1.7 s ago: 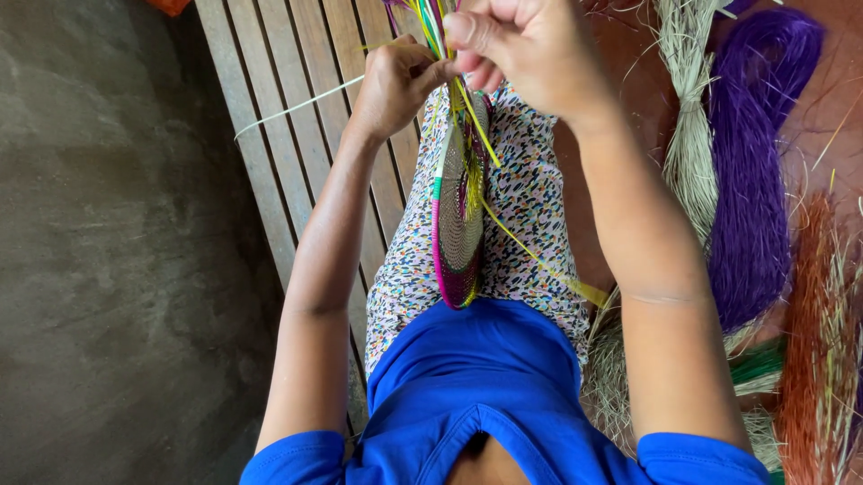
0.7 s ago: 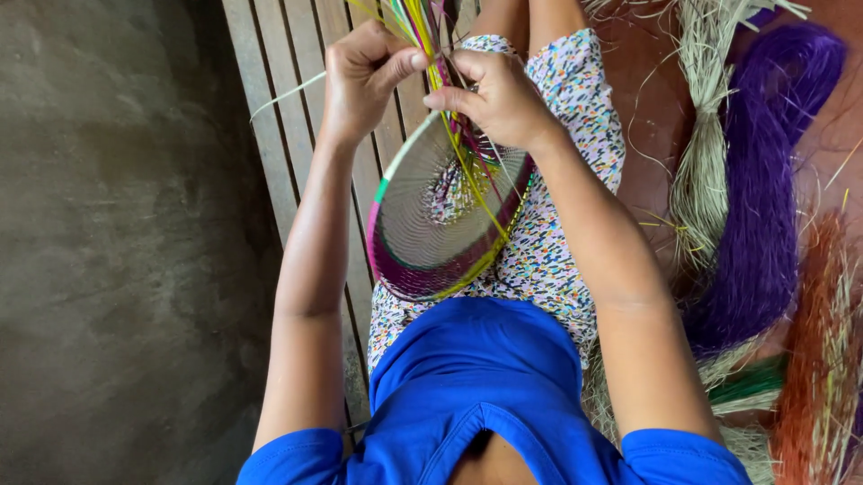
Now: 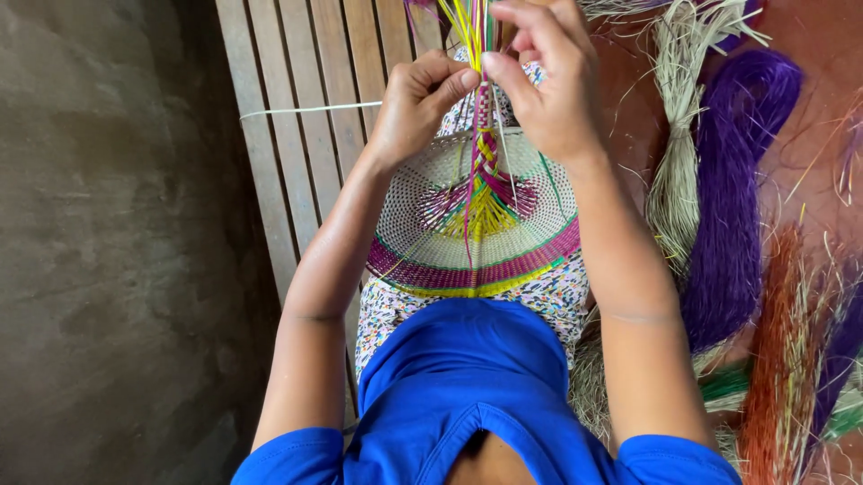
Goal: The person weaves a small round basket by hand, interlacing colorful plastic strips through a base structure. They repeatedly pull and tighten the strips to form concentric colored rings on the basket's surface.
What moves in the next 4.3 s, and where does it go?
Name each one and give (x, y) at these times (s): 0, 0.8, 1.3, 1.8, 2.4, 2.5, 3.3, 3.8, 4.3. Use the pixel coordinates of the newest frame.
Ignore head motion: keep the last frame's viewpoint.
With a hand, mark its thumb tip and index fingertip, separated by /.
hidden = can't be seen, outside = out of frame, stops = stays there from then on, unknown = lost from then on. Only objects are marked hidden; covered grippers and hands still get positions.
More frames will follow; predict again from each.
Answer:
colorful woven round fan with loose strips: (479, 198) (481, 205) (489, 203) (494, 207) (503, 220) (495, 220) (472, 183) (474, 208) (479, 193)
left hand: (474, 76)/(477, 84) (477, 83)/(475, 92) (490, 89)/(478, 97) (498, 87)/(466, 109) (498, 105)/(489, 116) (483, 112)/(478, 110) (499, 48)/(477, 61) (486, 58)/(463, 78) (484, 62)/(461, 73)
right hand: (486, 57)/(494, 15) (486, 119)/(478, 55) (497, 54)/(513, 54) (499, 126)/(517, 127) (516, 165)/(519, 93) (488, 158)/(478, 88) (494, 74)/(523, 37) (447, 145)/(451, 156) (483, 90)/(494, 103)

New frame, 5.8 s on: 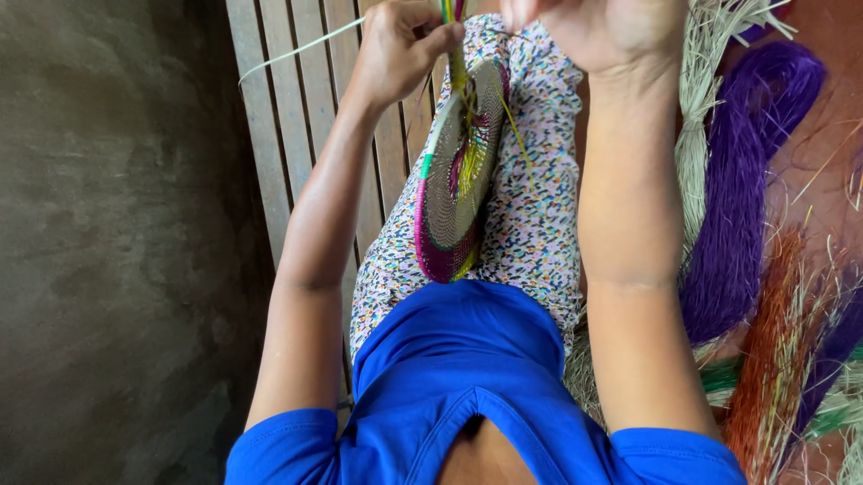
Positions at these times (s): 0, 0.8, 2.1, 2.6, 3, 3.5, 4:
colorful woven round fan with loose strips: (461, 168) (476, 188) (520, 209) (498, 217) (511, 202) (494, 184) (493, 197)
left hand: (462, 28)/(433, 54) (473, 38)/(461, 51) (554, 85)/(528, 81) (510, 97)/(496, 102) (526, 53)/(527, 64) (521, 52)/(487, 63) (521, 53)/(485, 69)

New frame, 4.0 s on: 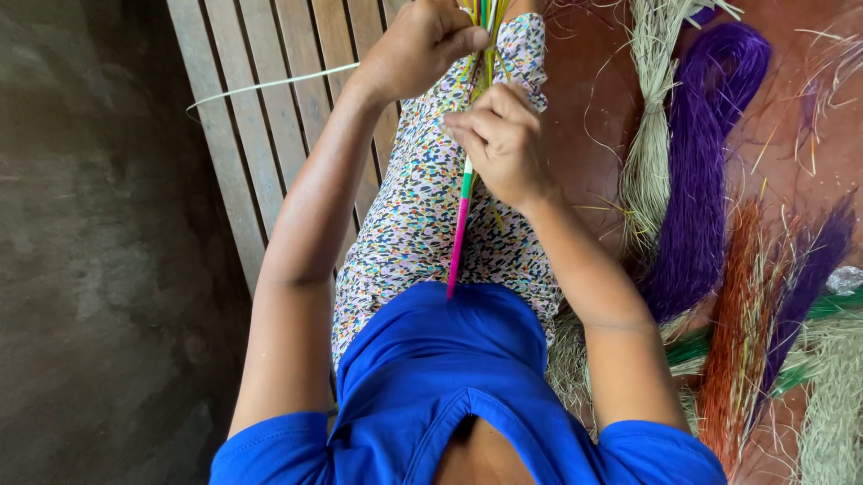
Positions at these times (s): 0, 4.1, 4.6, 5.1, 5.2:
colorful woven round fan with loose strips: (467, 186) (432, 180) (426, 176) (429, 165) (442, 178)
left hand: (484, 35)/(449, 53) (423, 30)/(406, 47) (403, 38)/(377, 65) (418, 27)/(412, 24) (442, 25)/(426, 40)
right hand: (455, 115)/(451, 118) (444, 63)/(452, 70) (422, 73)/(415, 15) (387, 73)/(423, 48) (418, 85)/(455, 69)

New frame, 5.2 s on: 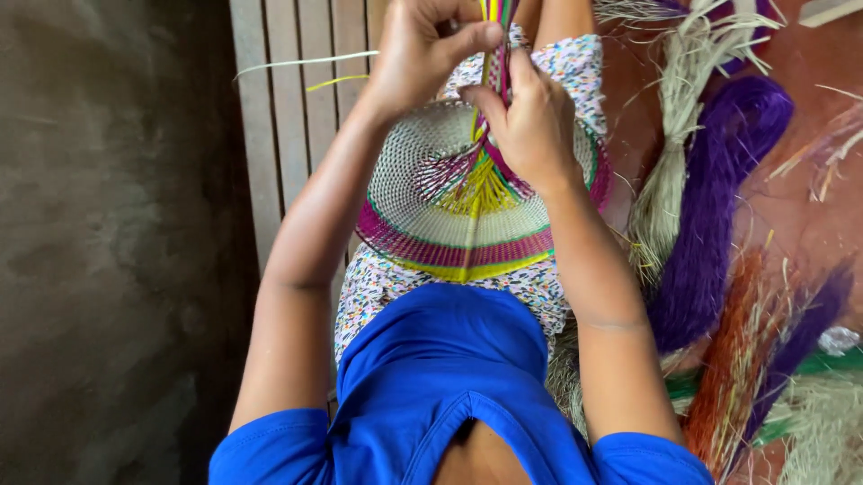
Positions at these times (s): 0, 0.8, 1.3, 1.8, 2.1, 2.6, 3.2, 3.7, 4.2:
colorful woven round fan with loose strips: (477, 178) (506, 195) (510, 200) (514, 203) (514, 202) (515, 201) (517, 201) (545, 224) (504, 184)
left hand: (504, 30)/(485, 42) (525, 50)/(521, 64) (551, 76)/(540, 77) (568, 82)/(550, 77) (571, 77)/(539, 76) (574, 56)/(527, 71) (579, 63)/(540, 77) (603, 71)/(549, 83) (570, 18)/(545, 34)
right hand: (468, 85)/(506, 75) (519, 162)/(520, 165) (535, 193)/(533, 186) (590, 60)/(581, 72) (605, 40)/(629, 22) (601, 42)/(604, 12) (552, 156)/(568, 145) (660, 116)/(659, 44) (512, 41)/(517, 70)

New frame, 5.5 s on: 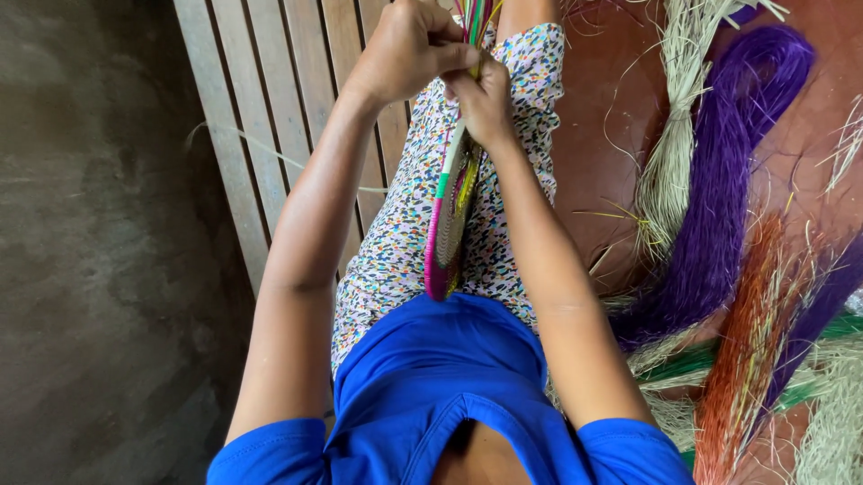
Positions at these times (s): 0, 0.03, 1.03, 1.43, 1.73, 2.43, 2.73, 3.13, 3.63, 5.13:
colorful woven round fan with loose strips: (453, 199) (453, 200) (460, 185) (483, 183) stops
left hand: (476, 59)/(455, 64) (474, 55)/(452, 61) (254, 27)/(225, 7) (392, 82)/(407, 76) (389, 69)/(395, 61) (389, 48)/(394, 55) (323, 73)/(331, 77) (377, 77)/(374, 67) (408, 52)/(413, 62) (372, 54)/(360, 29)
right hand: (446, 72)/(444, 82) (444, 69)/(440, 76) (461, 61)/(475, 51) (487, 63)/(499, 50) (490, 64)/(502, 49) (485, 61)/(498, 47) (481, 57)/(494, 46) (490, 60)/(502, 52) stops

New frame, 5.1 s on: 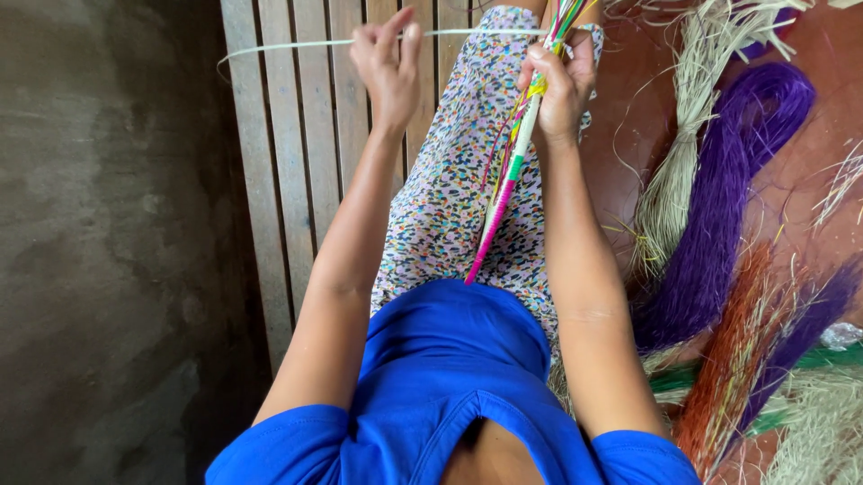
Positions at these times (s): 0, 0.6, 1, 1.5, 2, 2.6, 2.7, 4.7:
colorful woven round fan with loose strips: (512, 170) (510, 160) (501, 162) (500, 165) (502, 168) (490, 172) (489, 172) (498, 151)
left hand: (417, 31)/(407, 6) outside (541, 37)/(533, 46) (526, 26)/(494, 26) (528, 20)/(493, 33) (515, 29)/(485, 27) (511, 24)/(487, 32) outside
right hand: (534, 47)/(547, 39) (530, 41)/(545, 34) (522, 42)/(532, 29) outside outside/(554, 9) (510, 83)/(520, 91) (520, 74)/(522, 82) (456, 35)/(516, 29)

